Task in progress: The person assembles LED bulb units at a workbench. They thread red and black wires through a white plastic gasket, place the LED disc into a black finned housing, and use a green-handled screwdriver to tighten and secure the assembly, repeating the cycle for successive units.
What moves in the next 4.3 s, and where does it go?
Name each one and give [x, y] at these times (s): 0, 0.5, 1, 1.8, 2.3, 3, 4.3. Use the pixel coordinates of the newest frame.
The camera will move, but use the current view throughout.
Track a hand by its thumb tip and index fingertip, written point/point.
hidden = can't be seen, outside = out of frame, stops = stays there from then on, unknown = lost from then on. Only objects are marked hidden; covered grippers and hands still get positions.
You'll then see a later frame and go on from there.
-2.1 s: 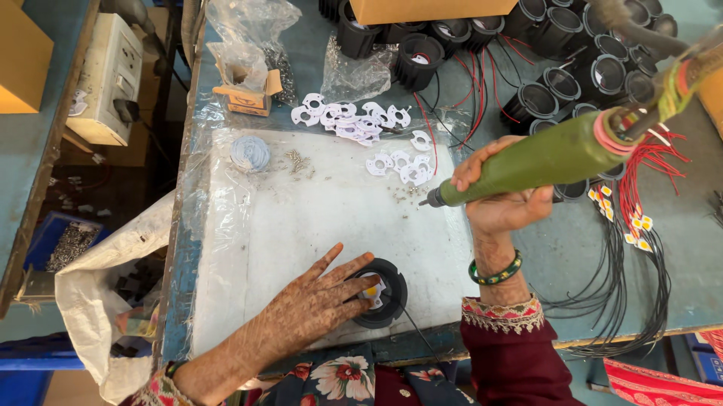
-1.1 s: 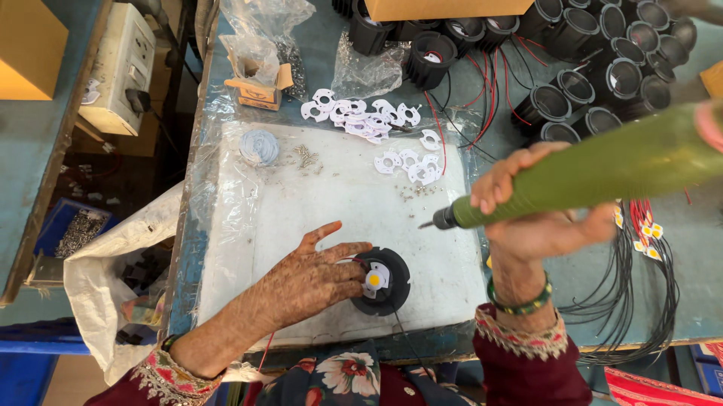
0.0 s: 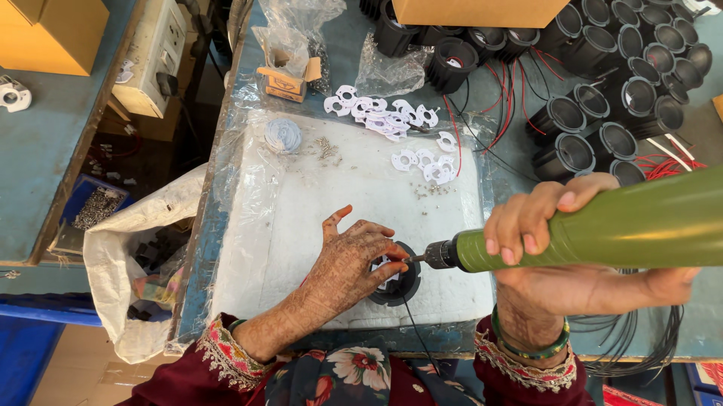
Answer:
green electric screwdriver: [599, 229] [599, 231] [589, 240] [576, 252] [571, 253] [562, 267] [559, 256]
black finned housing with LED disc: [393, 275] [392, 274] [391, 276] [393, 277] [392, 279] [395, 290] [397, 287]
left hand: [403, 274]/[402, 262] [401, 273]/[400, 262] [400, 274]/[404, 261] [368, 304]/[385, 296] [370, 320]/[389, 279] [373, 314]/[389, 301] [375, 308]/[394, 288]
right hand: [720, 275]/[564, 222] [713, 290]/[558, 227] [689, 295]/[545, 238] [618, 302]/[511, 245] [614, 302]/[507, 247] [614, 318]/[509, 261] [605, 303]/[502, 249]

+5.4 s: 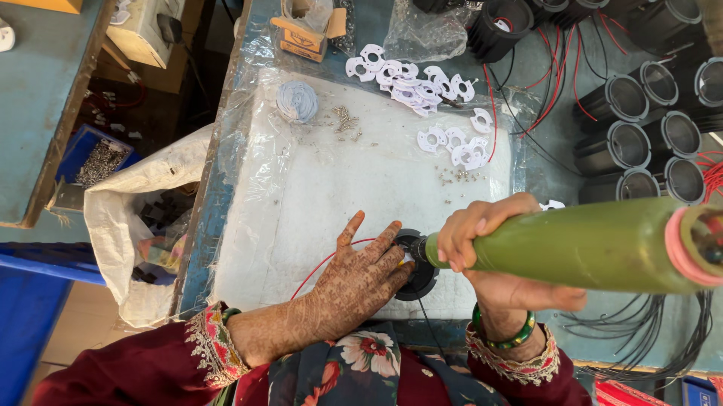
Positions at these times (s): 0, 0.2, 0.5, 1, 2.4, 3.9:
green electric screwdriver: [571, 246] [576, 237] [559, 213] [551, 200] [609, 254] [578, 302]
black finned housing with LED disc: [410, 265] [411, 261] [412, 256] [411, 247] [415, 253] [417, 257]
left hand: [389, 286]/[407, 267] [390, 281]/[408, 262] [391, 274]/[410, 259] [391, 265]/[411, 249] [405, 285]/[413, 219] [408, 290]/[412, 223]
right hand: [595, 300]/[491, 228] [599, 290]/[497, 221] [592, 265]/[490, 208] [579, 248]/[484, 198] [670, 319]/[536, 238] [571, 362]/[502, 253]

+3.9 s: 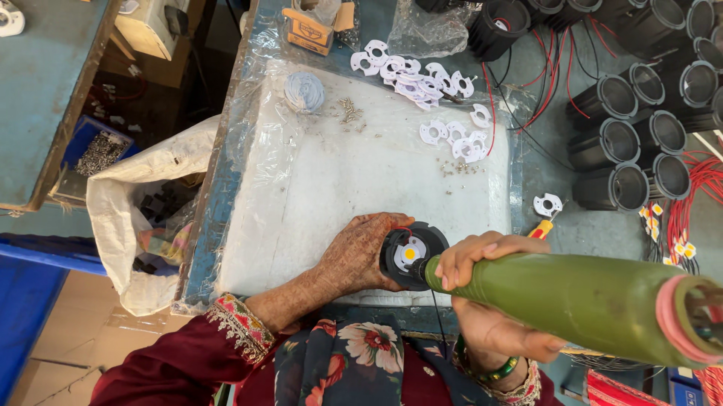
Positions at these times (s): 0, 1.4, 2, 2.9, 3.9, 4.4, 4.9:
green electric screwdriver: [571, 298] [640, 59] [620, 23] outside stops
black finned housing with LED disc: [413, 256] [403, 250] [403, 250] [397, 239] [413, 233] stops
red and black wire pair: [438, 318] [355, 237] [378, 282] [356, 181] [397, 219] [401, 228] [402, 223]
left hand: [403, 289]/[407, 223] [347, 232]/[358, 211] [381, 278]/[404, 232] [327, 162]/[335, 169] [375, 204]/[391, 189] [376, 237]/[391, 228] [382, 224]/[390, 216]
right hand: [564, 356]/[497, 251] [552, 147]/[579, 116] [408, 269]/[412, 259] [400, 283]/[402, 196] [387, 257]/[443, 206] stops

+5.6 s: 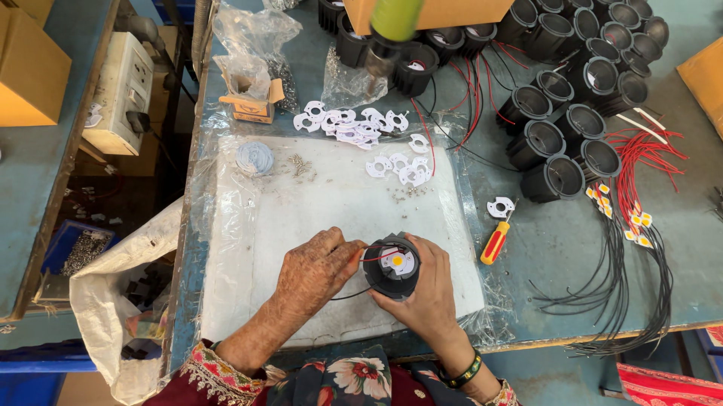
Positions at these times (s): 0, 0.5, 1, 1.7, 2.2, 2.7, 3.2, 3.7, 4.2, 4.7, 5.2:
black finned housing with LED disc: [392, 267] [395, 264] [388, 255] [387, 257] [424, 257] [415, 272] [412, 302] [441, 332] [424, 326] [420, 286] [416, 283]
red and black wire pair: [366, 258] [377, 256] [397, 250] [420, 244] [481, 276] [476, 293] [502, 337] [478, 394] [462, 378] [443, 360] [419, 337]
left hand: [358, 258]/[362, 245] [371, 273]/[372, 255] [379, 253]/[385, 242] [369, 258]/[372, 239] [425, 322]/[411, 221] [415, 316]/[400, 216] [396, 350]/[408, 246] [424, 378]/[444, 276] [408, 356]/[419, 266] [417, 327]/[412, 245] [421, 326]/[407, 241]
right hand: [375, 290]/[410, 236] [376, 286]/[413, 235] [409, 286]/[407, 247] [434, 247]/[428, 243] [511, 287]/[503, 280] [501, 310]/[496, 303] [549, 361]/[542, 354] [488, 396]/[484, 389] [421, 361]/[425, 290] [416, 327]/[438, 267] [418, 322]/[416, 317]

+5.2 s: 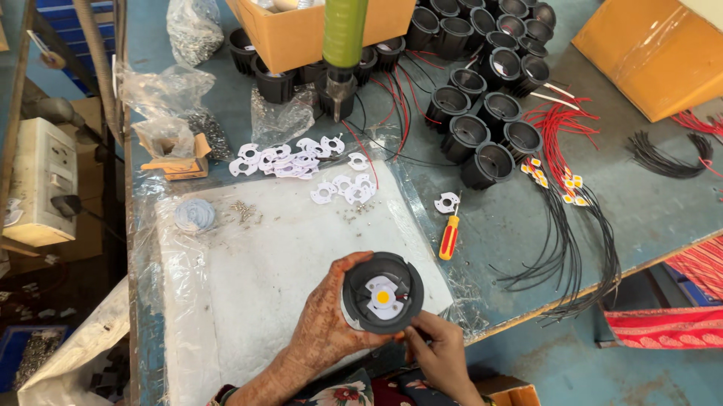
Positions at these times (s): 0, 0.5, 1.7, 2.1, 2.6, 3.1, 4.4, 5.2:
black finned housing with LED disc: [382, 294] [393, 311] [360, 324] [355, 321] [354, 322] [357, 318] [373, 308] [398, 320]
red and black wire pair: [407, 344] [436, 365] hidden hidden hidden hidden [417, 136] [417, 136]
left hand: [398, 335]/[366, 256] [399, 353]/[378, 268] [342, 309]/[346, 296] [336, 322]/[340, 306] [339, 330]/[345, 310] [348, 359]/[341, 313] [365, 342]/[363, 298] [391, 341]/[400, 339]
right hand: [402, 329]/[399, 326] [454, 383]/[456, 376] [353, 354]/[366, 293] [347, 346]/[361, 292] [361, 331]/[362, 294] [356, 349]/[361, 287] [402, 340]/[407, 303] [386, 342]/[411, 294]

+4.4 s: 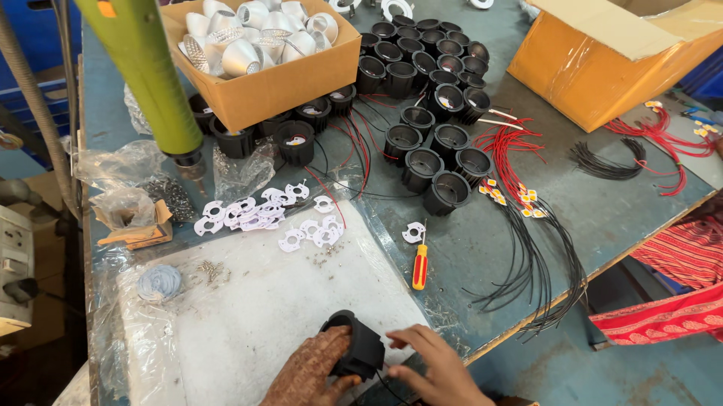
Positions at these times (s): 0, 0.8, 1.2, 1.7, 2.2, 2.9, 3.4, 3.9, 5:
black finned housing with LED disc: [356, 346] [383, 355] [364, 344] [329, 145] [328, 140] [330, 132] stops
empty black finned housing: [447, 193] [447, 193] [447, 193] [447, 193] [447, 193] [451, 206] [356, 326] [330, 331] [330, 331]
left hand: [355, 383]/[348, 337] [381, 378]/[390, 374] [376, 380]/[374, 353] [354, 143]/[341, 134] [347, 149]/[336, 129] [421, 234]/[426, 227] [315, 322]/[323, 321] [362, 363]/[338, 276] [300, 263]/[294, 238]
right hand: [390, 376]/[391, 335] [378, 379]/[396, 325] [409, 359]/[408, 310] [400, 328]/[398, 305] [381, 337]/[385, 329] [387, 338]/[386, 334] [407, 311]/[402, 310] [406, 303]/[404, 301] [403, 335]/[403, 332]

